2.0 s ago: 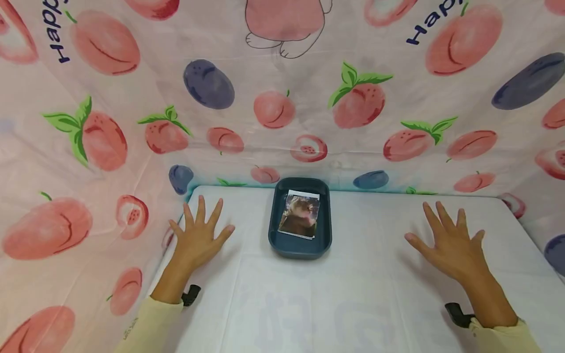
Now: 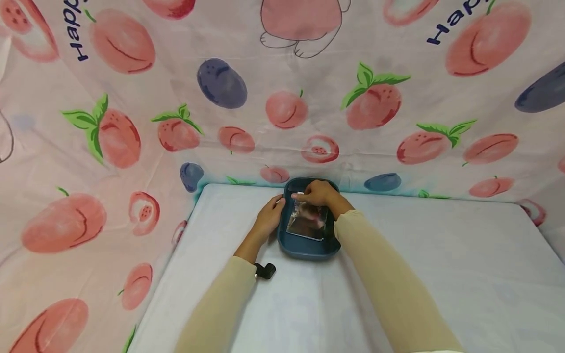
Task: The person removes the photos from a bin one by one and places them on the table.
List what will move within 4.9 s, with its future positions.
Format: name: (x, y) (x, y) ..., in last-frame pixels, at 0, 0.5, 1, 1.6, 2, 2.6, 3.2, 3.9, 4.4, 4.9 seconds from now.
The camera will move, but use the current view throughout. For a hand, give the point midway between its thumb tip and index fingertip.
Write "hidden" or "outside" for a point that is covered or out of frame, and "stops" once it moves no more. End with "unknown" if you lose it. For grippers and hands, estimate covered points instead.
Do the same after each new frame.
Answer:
dark brown monkey photo: (308, 219) (309, 221) (307, 223) (308, 230) (309, 232) (310, 233) (310, 231) (319, 222) (353, 201) (362, 211)
right hand: (301, 200) (303, 203) (302, 206) (302, 212) (304, 217) (306, 216) (308, 215) (324, 203) (364, 184) (370, 195)

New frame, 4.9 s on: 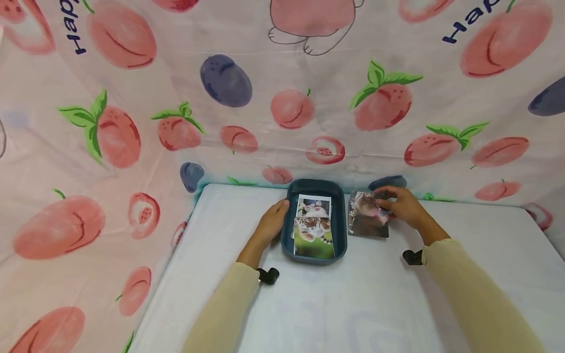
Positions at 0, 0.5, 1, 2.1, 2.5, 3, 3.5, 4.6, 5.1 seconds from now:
right hand: (375, 198) (371, 203) (371, 202) (325, 184) (304, 203) (305, 220) stops

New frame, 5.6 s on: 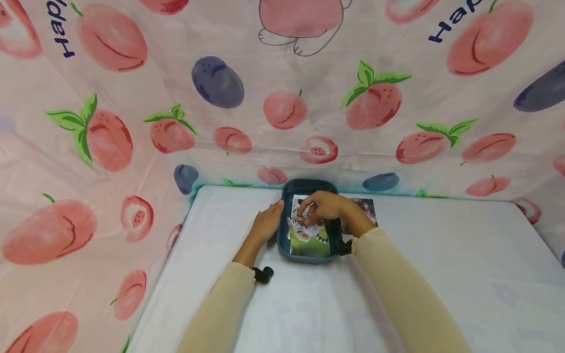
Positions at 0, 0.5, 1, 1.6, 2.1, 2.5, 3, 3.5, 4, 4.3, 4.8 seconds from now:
tiger cub photo: (309, 234) (322, 219) (364, 238) (366, 257) (366, 263) (368, 263) (367, 264) (364, 271) stops
right hand: (303, 219) (322, 198) (364, 218) (366, 236) (364, 243) (367, 243) (370, 243) (355, 218) (311, 202) (299, 211) (303, 218)

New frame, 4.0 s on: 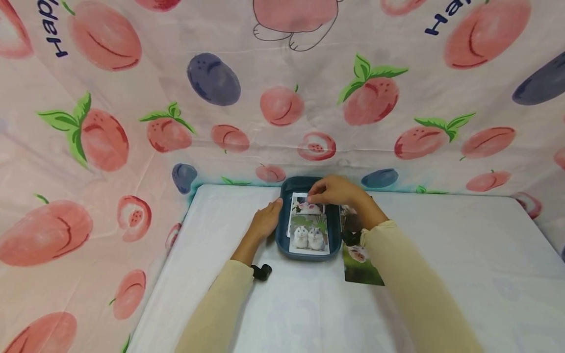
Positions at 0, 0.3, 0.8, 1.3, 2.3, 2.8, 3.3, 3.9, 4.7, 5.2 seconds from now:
two white hamsters photo: (309, 234) (309, 234) (309, 235) (308, 235) (308, 235) (308, 232) (317, 218) (389, 208) (399, 217) (398, 216)
right hand: (309, 200) (298, 208) (302, 216) (304, 216) (304, 217) (303, 214) (319, 198) (390, 188) (396, 199) (396, 200)

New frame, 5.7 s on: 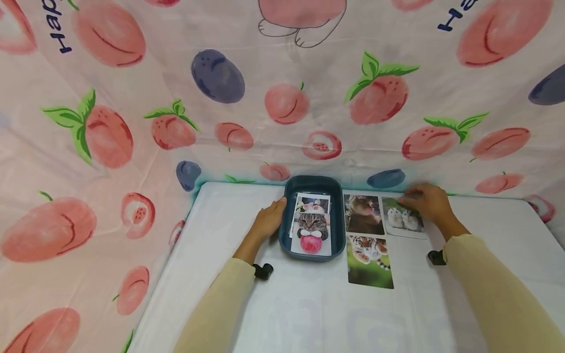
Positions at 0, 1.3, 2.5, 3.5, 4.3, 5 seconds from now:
cat with pink ball photo: (312, 233) (312, 233) (313, 234) (314, 219) (418, 258) (416, 263)
right hand: (401, 197) (301, 209) (307, 215) (315, 198) (410, 231) (410, 241)

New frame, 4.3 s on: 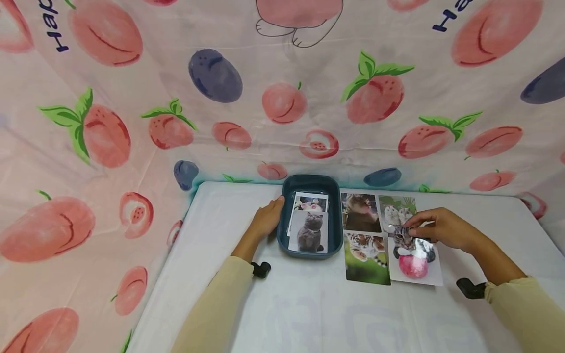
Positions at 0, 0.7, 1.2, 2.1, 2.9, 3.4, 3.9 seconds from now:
right hand: (406, 229) (406, 239) (407, 240) (349, 204) (299, 207) (299, 213) (300, 214)

